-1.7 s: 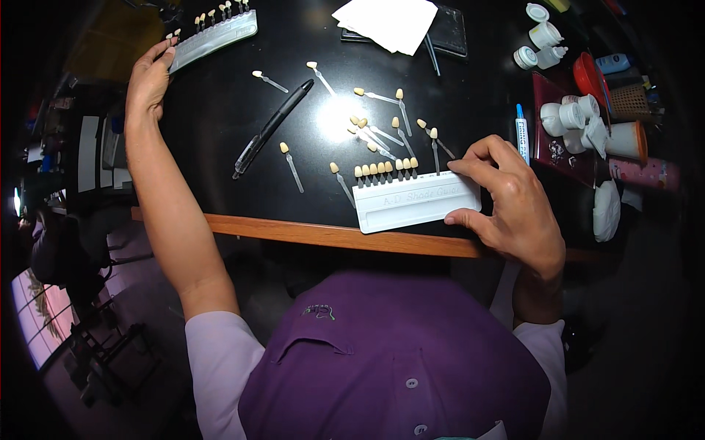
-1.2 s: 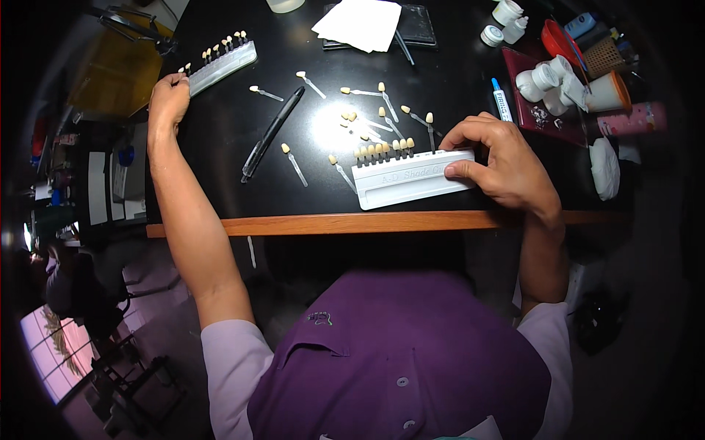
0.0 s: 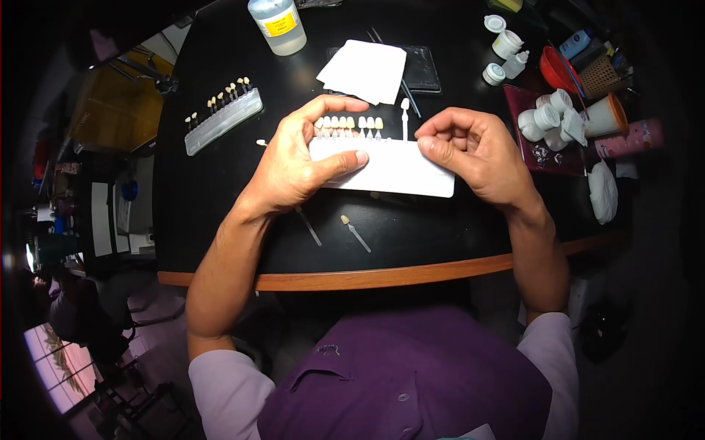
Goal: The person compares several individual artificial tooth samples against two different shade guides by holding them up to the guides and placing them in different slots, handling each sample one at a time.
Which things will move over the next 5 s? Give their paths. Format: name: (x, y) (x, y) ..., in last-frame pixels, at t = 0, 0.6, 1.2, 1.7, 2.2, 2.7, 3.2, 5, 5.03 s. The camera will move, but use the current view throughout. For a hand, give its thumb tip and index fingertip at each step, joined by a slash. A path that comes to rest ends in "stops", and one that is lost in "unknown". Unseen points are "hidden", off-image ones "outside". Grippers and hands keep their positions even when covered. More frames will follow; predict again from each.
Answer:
white shade guide holder: (382, 166) (388, 174) (383, 177) (310, 98) (279, 82) (194, 81) (207, 77) (239, 85) (241, 87)
tooth sample on a stick: (405, 119) (414, 129) (434, 116) (450, 161) hidden hidden hidden hidden hidden
tooth sample on a stick: (430, 175) (430, 175) (430, 175) (430, 175) (430, 175) (445, 164) (272, 108) (279, 106) (279, 106)
tooth sample on a stick: (263, 143) (263, 143) (263, 143) (263, 143) (263, 143) (263, 143) (263, 143) (351, 133) (367, 134)
left hand: (367, 159)/(365, 108) (378, 161)/(376, 111) (366, 164)/(371, 111) (271, 98)/(265, 66) (241, 88)/(238, 60) (161, 84)/(156, 71) (172, 80)/(169, 68) (213, 85)/(198, 49) (204, 84)/(193, 53)
right hand: (420, 143)/(417, 137) (440, 105)/(411, 100) (444, 100)/(439, 90) (450, 137)/(449, 134) (441, 142)/(440, 132) (427, 135)/(429, 134) (260, 81)/(267, 79) (361, 130)/(364, 127) (378, 129)/(380, 126)

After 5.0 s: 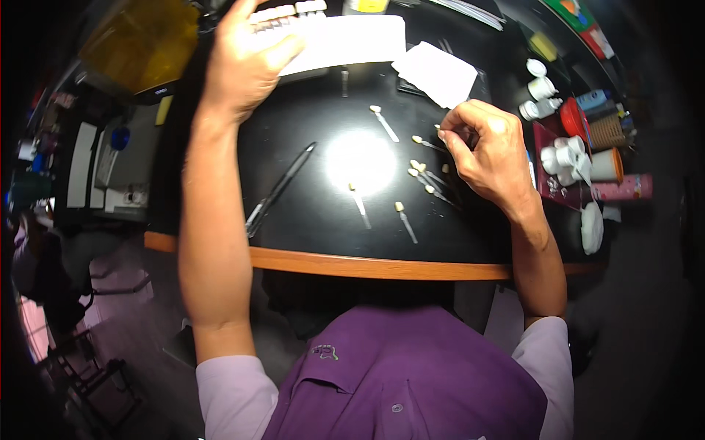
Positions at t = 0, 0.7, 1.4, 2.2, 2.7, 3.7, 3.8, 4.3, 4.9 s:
white shade guide holder: (333, 43) (329, 43) (325, 41) (319, 40) (314, 49) (321, 44) (321, 47) (273, 31) (217, 19)
tooth sample on a stick: (442, 131) (460, 172) (464, 167) stops
left hand: (301, 21)/outside (298, 31)/outside (291, 30)/outside (288, 27)/outside (305, 25)/outside (290, 34)/(282, 0) (292, 32)/outside unknown
right hand: (444, 130)/(447, 128) (469, 159)/(466, 151) (464, 160)/(456, 152) (473, 168)/(465, 154) (462, 172)/(457, 163) (476, 170)/(473, 163) (475, 168)/(474, 161) (400, 239)/(396, 212) (359, 183)/(357, 174)

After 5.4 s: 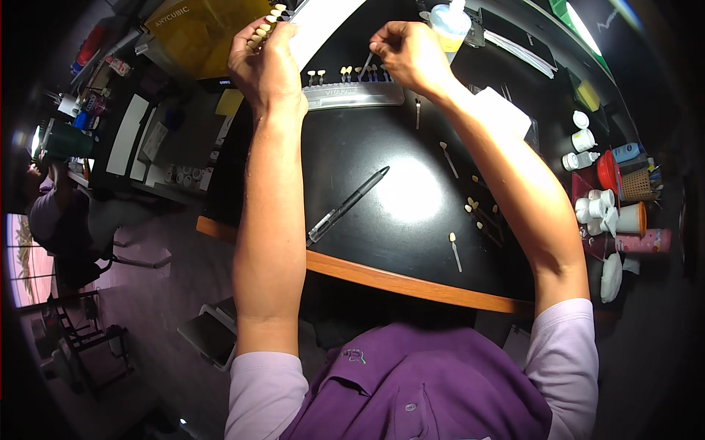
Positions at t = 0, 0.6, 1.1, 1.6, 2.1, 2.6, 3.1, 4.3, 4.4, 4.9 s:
white shade guide holder: (319, 20) (312, 42) (331, 38) (335, 55) (335, 46) (357, 57) (410, 88) (373, 220) stops
tooth sample on a stick: (418, 112) (418, 112) (420, 106) (448, 210) stops
tooth sample on a stick: (448, 159) (448, 159) (448, 159) (448, 159) (408, 157) stops
tooth sample on a stick: (485, 234) (485, 234) (485, 234) (485, 234) (485, 234) (485, 234) (481, 232) (480, 249) stops
left hand: (289, 21)/(272, 14) (291, 19)/(274, 11) (312, 19)/(295, 8) (323, 21)/(321, 7) (322, 21)/(305, 9) (339, 34)/(332, 16) (379, 64)/(380, 32) (345, 229)/(315, 184) (345, 229)/(315, 184) (339, 235)/(307, 186)
right hand: (372, 41)/(375, 42) (422, 55)/(423, 56) (413, 153)/(417, 117) (454, 226)/(450, 183) (441, 168)/(425, 148) (523, 199)/(518, 192) (482, 237)/(482, 221) (499, 237)/(501, 232) (497, 235)/(499, 229) (468, 213)/(474, 211)

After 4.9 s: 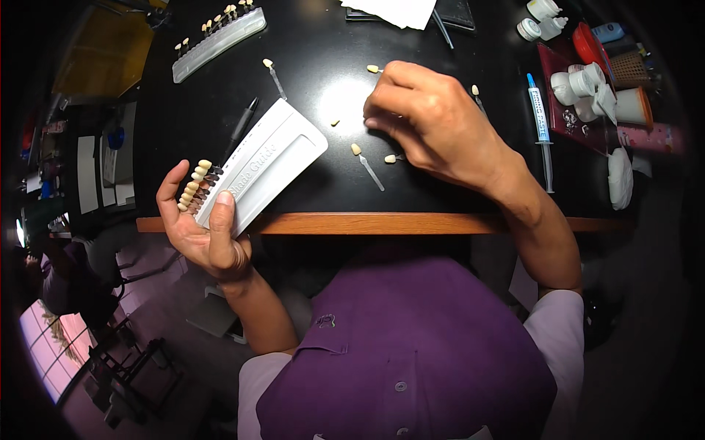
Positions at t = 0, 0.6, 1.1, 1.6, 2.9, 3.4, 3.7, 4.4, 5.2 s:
white shade guide holder: (262, 163) (275, 163) (273, 163) (266, 165) (259, 162) (264, 165) (276, 168) (283, 174) (295, 205)
tooth sample on a stick: (377, 70) (377, 70) (377, 70) (377, 70) (377, 70) (377, 70) (377, 70) (377, 69) (282, 162)
tooth sample on a stick: (371, 122) (304, 53) (306, 47) stops
left hand: (222, 190)/(183, 155) (236, 179)/(200, 140) (233, 178)/(202, 137) (227, 184)/(189, 145) (225, 183)/(186, 145) (231, 179)/(192, 141) (247, 173)/(211, 132) (249, 176)/(219, 125) (276, 197)/(245, 134)
right hand: (377, 113)/(386, 109) (324, 30)/(318, 31) (483, 139)/(483, 126) (416, 187)/(422, 138) (431, 174)/(436, 126) (445, 161)/(447, 117) (455, 113)/(447, 95) (389, 62)/(376, 55) (297, 125)/(299, 122)

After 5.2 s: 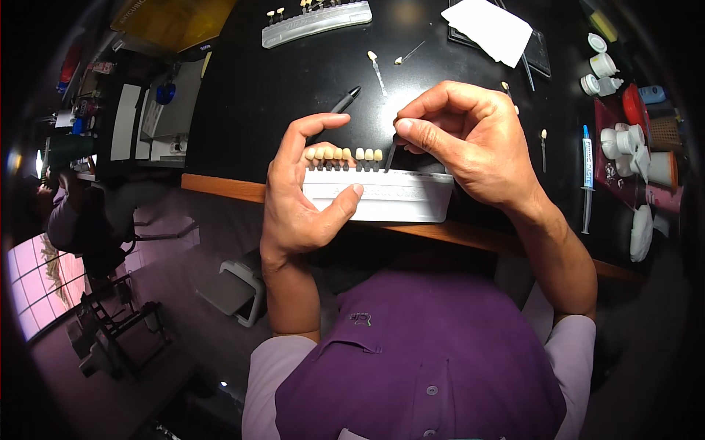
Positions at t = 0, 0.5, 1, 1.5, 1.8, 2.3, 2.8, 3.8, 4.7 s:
white shade guide holder: (378, 196) (378, 196) (381, 200) (382, 200) (378, 199) (377, 198) (383, 190) (420, 228) (429, 229)
tooth sample on a stick: (392, 152) (390, 150) (392, 153) (394, 155) (393, 161) (391, 163) (391, 150) (402, 198) (421, 198)
left hand: (359, 185)/(342, 117) (358, 182)/(345, 116) (356, 181)/(350, 113) (356, 180)/(355, 116) (357, 181)/(351, 114) (355, 181)/(346, 110) (357, 175)/(345, 118) (363, 195)/(369, 156) (392, 198)/(386, 147)
right hand: (404, 122)/(403, 120) (399, 127)/(394, 127) (400, 125)/(397, 127) (400, 130)/(395, 130) (398, 145)/(394, 147) (399, 155)/(389, 153) (444, 169)/(442, 150) (558, 138)/(557, 127) (533, 131)/(532, 120)

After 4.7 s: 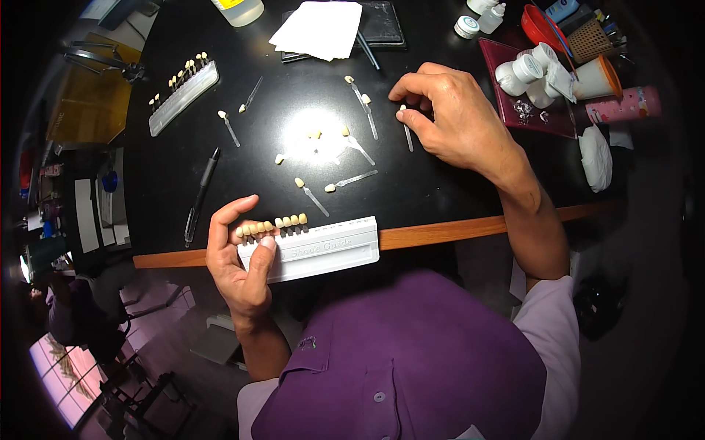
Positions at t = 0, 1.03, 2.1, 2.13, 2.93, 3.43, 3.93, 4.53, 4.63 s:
tooth sample on a stick: (370, 115) (370, 115) (401, 177) (401, 177) (329, 203) (316, 223) (317, 212) stops
tooth sample on a stick: (304, 222) (303, 218) (307, 207) (307, 206) (308, 215) stops
left hand: (266, 236)/(250, 193) (268, 233)/(247, 193) (277, 241)/(253, 182) (277, 241)/(253, 183) (276, 248)/(251, 188) stops
right hand: (404, 108)/(401, 97) (440, 152)/(429, 142) (402, 169)/(398, 157) (401, 169)/(398, 158) (331, 178)/(335, 171) (315, 210)/(317, 203) (373, 157)/(365, 150) (373, 106)/(368, 96) (369, 107)/(367, 97)

